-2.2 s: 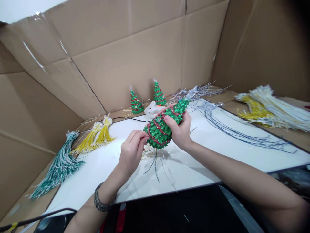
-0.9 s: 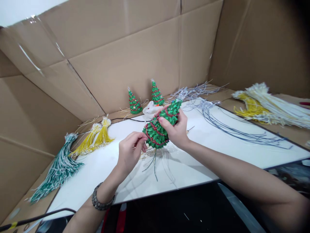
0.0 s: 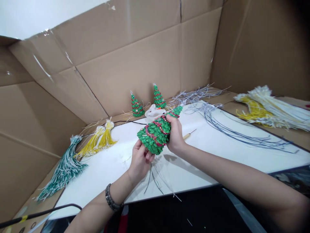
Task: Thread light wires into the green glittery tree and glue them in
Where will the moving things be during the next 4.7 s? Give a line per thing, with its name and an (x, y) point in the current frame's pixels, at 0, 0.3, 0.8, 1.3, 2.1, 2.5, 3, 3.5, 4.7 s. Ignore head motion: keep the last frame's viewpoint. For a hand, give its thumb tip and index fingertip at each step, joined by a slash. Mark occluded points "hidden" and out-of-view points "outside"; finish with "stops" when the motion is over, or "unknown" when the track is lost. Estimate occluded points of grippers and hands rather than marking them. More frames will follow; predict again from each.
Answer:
green glittery Christmas tree with red garland and wires: (158, 131) (157, 133) (155, 132) (150, 133) (145, 133) (142, 135) (140, 135) (136, 134) (136, 135)
left hand: (152, 141)/(147, 143) (153, 142)/(146, 149) (150, 143)/(146, 148) (143, 140)/(144, 145) (140, 139)/(144, 144) (140, 142)/(144, 147) (136, 141)/(138, 146) (134, 143)/(139, 147) (137, 143)/(142, 148)
right hand: (166, 116)/(163, 117) (164, 117)/(162, 119) (163, 117)/(160, 117) (157, 113)/(151, 123) (143, 132)/(147, 128) (143, 135)/(144, 130) (144, 133)/(145, 130) (147, 138)/(144, 138) (151, 137)/(146, 143)

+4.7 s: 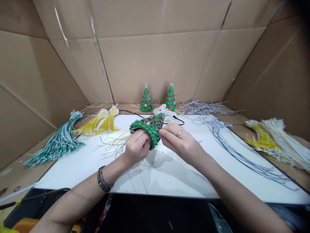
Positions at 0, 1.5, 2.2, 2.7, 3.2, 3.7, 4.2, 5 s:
green glittery Christmas tree with red garland and wires: (150, 128) (154, 137) stops
left hand: (147, 136)/(151, 143) (152, 137)/(156, 141) (153, 138)/(157, 142) (152, 139)/(157, 141) (151, 137)/(154, 140) (149, 137)/(154, 141) (150, 140)/(154, 144) (150, 142)/(155, 146)
right hand: (165, 135)/(158, 139) (164, 137)/(169, 146) (165, 139)/(169, 145) (164, 140)/(169, 146) (164, 135)/(166, 142) (161, 138)/(163, 143) (160, 140)/(167, 145) (162, 146)/(167, 147)

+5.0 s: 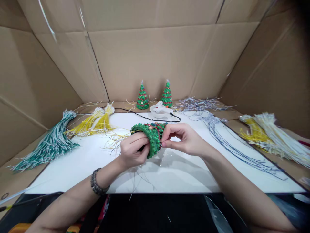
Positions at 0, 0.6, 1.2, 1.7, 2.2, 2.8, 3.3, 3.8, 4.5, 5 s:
green glittery Christmas tree with red garland and wires: (152, 136) (151, 133) (153, 129) (146, 126) (141, 121) (144, 126) (142, 126) (107, 106) (107, 106) (110, 106)
white hot glue gun: (160, 109) (160, 109) (160, 109) (159, 107) (170, 97) (178, 102) (178, 101) (176, 117) (155, 133) (157, 134)
left hand: (146, 141)/(152, 144) (146, 137)/(151, 140) (145, 132)/(141, 141) (135, 133)/(138, 145) (129, 128)/(134, 137) (134, 128)/(136, 139) (133, 129)/(136, 139) (105, 117)/(114, 123) (112, 118)/(119, 121) (115, 119)/(121, 121)
right hand: (159, 145)/(164, 145) (159, 138)/(162, 140) (184, 99)/(183, 102) (159, 110)/(163, 109) (171, 103)/(172, 100) (167, 104)/(169, 107) (167, 104)/(167, 105) (163, 122)/(164, 126) (151, 140)/(157, 149) (154, 141)/(161, 147)

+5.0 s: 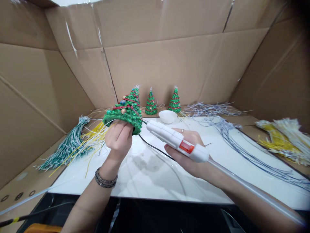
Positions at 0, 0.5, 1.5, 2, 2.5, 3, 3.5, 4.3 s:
green glittery Christmas tree with red garland and wires: (127, 112) (128, 112) (137, 115) (142, 117) (147, 121) (154, 127) (165, 139) (167, 141)
white hot glue gun: (174, 139) (174, 139) (182, 128) (176, 101) (167, 111) (170, 115) stops
left hand: (131, 124)/(137, 126) (129, 124)/(135, 126) (131, 120)/(134, 127) (135, 118)/(132, 115) (140, 121)/(136, 118) (148, 126)/(147, 132) (158, 138)/(164, 141) (162, 140)/(164, 147)
right hand: (169, 146)/(177, 152) (170, 147)/(177, 151) (174, 134)/(184, 144) (176, 108)/(178, 106) (164, 111)/(165, 111) (172, 112)/(170, 102) (159, 156)/(167, 129) (158, 162)/(163, 140)

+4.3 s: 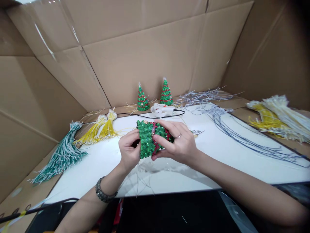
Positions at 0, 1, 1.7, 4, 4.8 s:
green glittery Christmas tree with red garland and wires: (154, 137) (155, 135) (161, 130) (184, 164) (172, 149)
left hand: (148, 137)/(151, 143) (144, 144)/(147, 155) (154, 138)/(147, 148) unknown
right hand: (148, 159)/(149, 136) (172, 107)/(161, 118) (182, 106)/(171, 113) (215, 122)/(203, 139) (213, 107)/(193, 128)

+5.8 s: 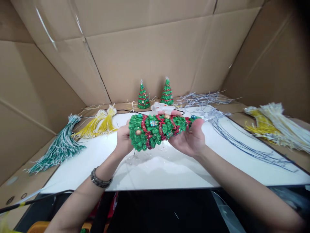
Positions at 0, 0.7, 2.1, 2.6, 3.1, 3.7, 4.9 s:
green glittery Christmas tree with red garland and wires: (156, 129) (148, 127) (145, 123) (150, 125) (149, 125) (152, 126) (153, 120)
left hand: (146, 133)/(141, 135) (130, 117)/(133, 121) (135, 119)/(135, 116) (139, 126)/(139, 125) (140, 125)/(142, 122) (134, 123)/(135, 124) (132, 121)/(136, 117)
right hand: (201, 116)/(174, 115) (187, 124)/(162, 113) (182, 110)/(156, 117) (179, 114)/(158, 118) (180, 112)/(160, 119) (180, 108)/(163, 117) (185, 101)/(168, 113)

